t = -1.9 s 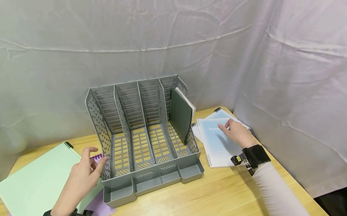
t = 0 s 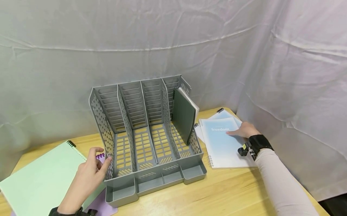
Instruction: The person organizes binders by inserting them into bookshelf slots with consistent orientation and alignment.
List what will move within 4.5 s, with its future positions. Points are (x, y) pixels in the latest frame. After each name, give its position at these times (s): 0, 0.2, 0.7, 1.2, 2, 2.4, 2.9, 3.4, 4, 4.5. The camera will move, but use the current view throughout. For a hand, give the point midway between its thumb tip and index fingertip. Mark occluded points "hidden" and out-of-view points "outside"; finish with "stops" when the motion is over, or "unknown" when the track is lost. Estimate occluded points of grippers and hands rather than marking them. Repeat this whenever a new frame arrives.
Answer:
blue "freedom" binder with white rings: (227, 142) (226, 142) (223, 143) (224, 142) (226, 141) (226, 139) (228, 138) (228, 138) (231, 137) (234, 135)
left hand: (109, 154) (109, 155) (109, 155) (110, 154) (104, 142) (105, 136) (104, 131) (104, 128) stops
right hand: (236, 130) (236, 130) (237, 133) (236, 131) (236, 123) (238, 121) (241, 121) (244, 120) (247, 121) (252, 120)

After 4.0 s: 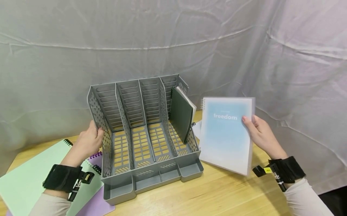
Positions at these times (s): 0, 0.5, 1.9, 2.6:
blue "freedom" binder with white rings: (227, 134) (230, 132) (242, 123) (243, 119)
right hand: (243, 120) (248, 119) (264, 115) (267, 112)

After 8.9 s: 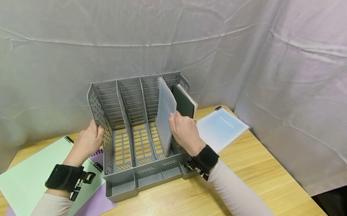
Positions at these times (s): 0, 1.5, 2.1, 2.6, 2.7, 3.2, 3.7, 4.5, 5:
left hand: (102, 124) (101, 123) (103, 127) (105, 135) (106, 136) (107, 141) (106, 148) (107, 145) (109, 146)
right hand: (174, 120) (178, 124) (176, 125) (177, 127) (178, 128) (186, 128) (201, 126) (208, 125) (211, 126)

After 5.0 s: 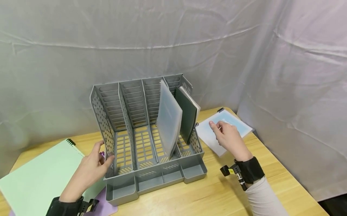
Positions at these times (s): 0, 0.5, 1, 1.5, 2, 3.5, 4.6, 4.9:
right hand: (214, 129) (219, 128) (225, 127) (236, 125) (243, 124) (248, 131) (246, 134) (245, 133)

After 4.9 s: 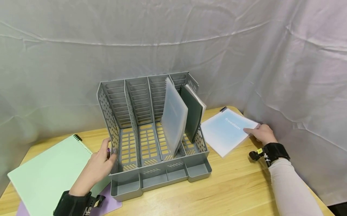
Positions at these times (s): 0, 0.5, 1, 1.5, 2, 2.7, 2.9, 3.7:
blue "freedom" binder with black rings: (227, 130) (225, 130) (227, 130) (227, 127) (229, 127) (232, 125) (233, 125) (240, 124)
left hand: (115, 146) (114, 146) (115, 146) (115, 145) (114, 144) (113, 134) stops
right hand: (252, 133) (250, 130) (249, 127) (248, 125) (251, 124) (255, 120) (256, 118) (264, 113)

